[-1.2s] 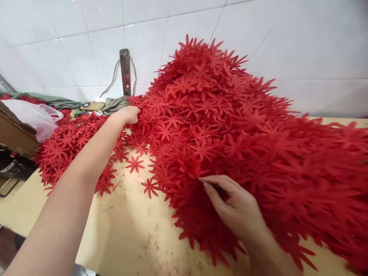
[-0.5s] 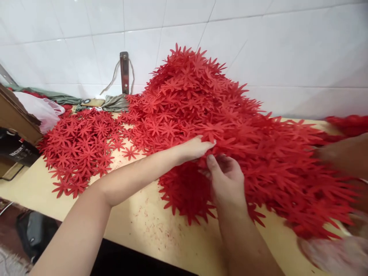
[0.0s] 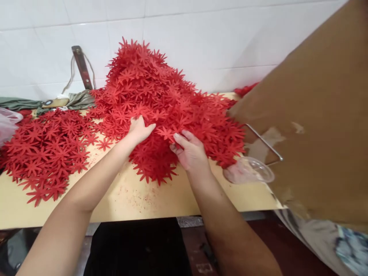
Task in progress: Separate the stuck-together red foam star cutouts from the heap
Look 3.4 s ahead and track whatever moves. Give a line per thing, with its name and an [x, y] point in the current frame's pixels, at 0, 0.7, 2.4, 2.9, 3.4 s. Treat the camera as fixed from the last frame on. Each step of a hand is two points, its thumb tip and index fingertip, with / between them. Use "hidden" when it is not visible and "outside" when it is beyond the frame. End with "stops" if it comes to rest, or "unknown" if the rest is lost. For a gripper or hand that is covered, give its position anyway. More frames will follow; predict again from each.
right hand: [172, 134]/[181, 132] [170, 138]/[179, 127] [157, 145]/[146, 134] [154, 131]/[144, 127] [154, 137]/[143, 124]

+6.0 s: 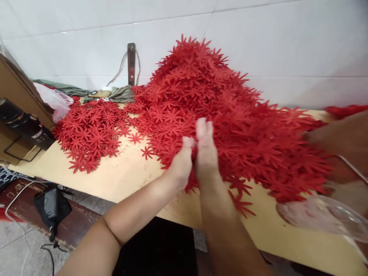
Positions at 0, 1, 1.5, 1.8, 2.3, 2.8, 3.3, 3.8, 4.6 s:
stack of red foam star cutouts: [194, 156] [184, 146] [184, 142] [185, 143] [192, 150] [192, 143] [185, 143] [185, 141] [186, 139]
left hand: [185, 137]/[203, 130] [181, 133]/[190, 136] [182, 130]/[193, 133] [182, 131]/[191, 135] [181, 131]/[196, 136] [193, 141]/[192, 138] [180, 132]/[181, 136] [176, 136]/[178, 130] [187, 135]/[177, 141]

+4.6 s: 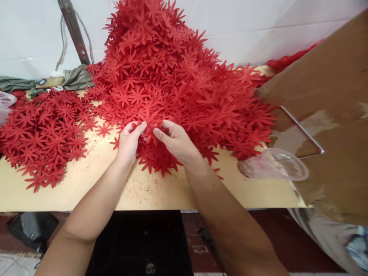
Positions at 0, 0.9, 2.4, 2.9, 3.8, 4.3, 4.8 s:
stack of red foam star cutouts: [148, 126] [152, 127] [158, 129] [158, 127] [153, 129] [169, 126] [170, 126]
left hand: [148, 120]/[141, 129] [144, 122]/[142, 126] [165, 126]/[158, 129] [147, 123]/[139, 131] [166, 129]/[160, 132] [161, 129]/[162, 129] [169, 131]/[167, 121]
right hand: [151, 129]/[151, 131] [156, 132]/[157, 133] [166, 123]/[165, 138] [168, 123]/[170, 128] [153, 134]/[151, 122] [176, 118]/[177, 118] [176, 119]/[177, 129]

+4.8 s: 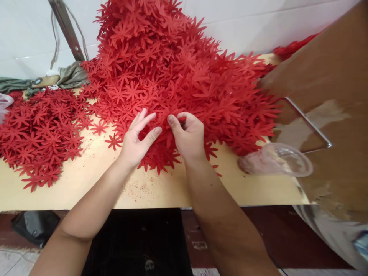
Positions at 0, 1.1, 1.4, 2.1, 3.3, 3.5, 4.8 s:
stack of red foam star cutouts: [163, 123] [151, 124] [149, 122] [152, 125] [156, 124] [153, 127] [154, 128]
left hand: [162, 128]/[160, 118] [154, 123]/[145, 128] [152, 122]/[147, 126] [157, 122]/[146, 133] [159, 125]/[155, 119] [151, 121]/[147, 126] [155, 121]/[150, 131]
right hand: [168, 115]/[171, 125] [173, 121]/[163, 112] [151, 128]/[153, 118] [166, 120]/[166, 108] [156, 126]/[157, 134] [147, 133]/[150, 132] [150, 131]/[155, 137]

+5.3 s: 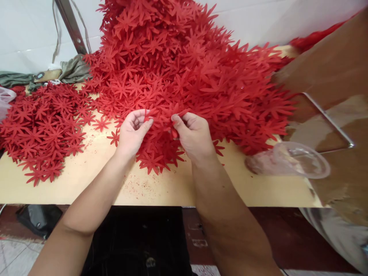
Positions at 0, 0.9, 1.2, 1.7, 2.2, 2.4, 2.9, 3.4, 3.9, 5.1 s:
stack of red foam star cutouts: [167, 119] [152, 125] [160, 123] [193, 110] [200, 100] [205, 95] [190, 103] [203, 100] [199, 102] [194, 104]
left hand: [155, 118]/[147, 114] [149, 114]/[144, 116] [151, 117]/[146, 116] [161, 112]/[153, 113] [179, 88]/[175, 86] [180, 83]/[174, 78] [193, 82]/[182, 88] [215, 97]/[200, 101] [175, 76]/[168, 65] [173, 88]/[182, 79]
right hand: [169, 112]/[174, 126] [150, 133]/[156, 131] [162, 120]/[166, 125] [195, 100]/[188, 116] [201, 93]/[197, 100] [206, 88]/[195, 108] [185, 101]/[187, 105] [207, 94]/[200, 117] [204, 93]/[193, 113] [194, 100]/[190, 112]

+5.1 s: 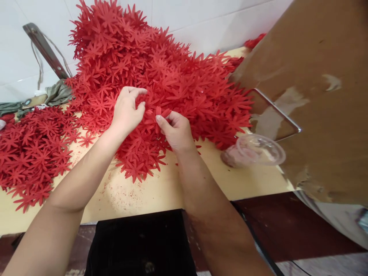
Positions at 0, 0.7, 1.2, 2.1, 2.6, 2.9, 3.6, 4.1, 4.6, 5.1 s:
stack of red foam star cutouts: [158, 117] [164, 114] [166, 114] [157, 111] [158, 110] [179, 107] [165, 112] [162, 110] [162, 111] [172, 112]
left hand: [141, 104]/[147, 96] [163, 112]/[157, 114] [148, 95]/[144, 100] [149, 113]/[150, 111] [148, 112]/[150, 110] [127, 99]/[128, 87] [156, 95]/[150, 103] [151, 100]/[144, 108] [167, 102]/[146, 113] [141, 83]/[134, 87]
right hand: [154, 115]/[158, 123] [167, 106]/[164, 121] [164, 107]/[169, 114] [167, 105]/[158, 120] [158, 111]/[160, 116] [175, 102]/[175, 113] [162, 113]/[163, 107] [163, 110]/[165, 106] [157, 114]/[158, 109] [172, 105]/[170, 107]

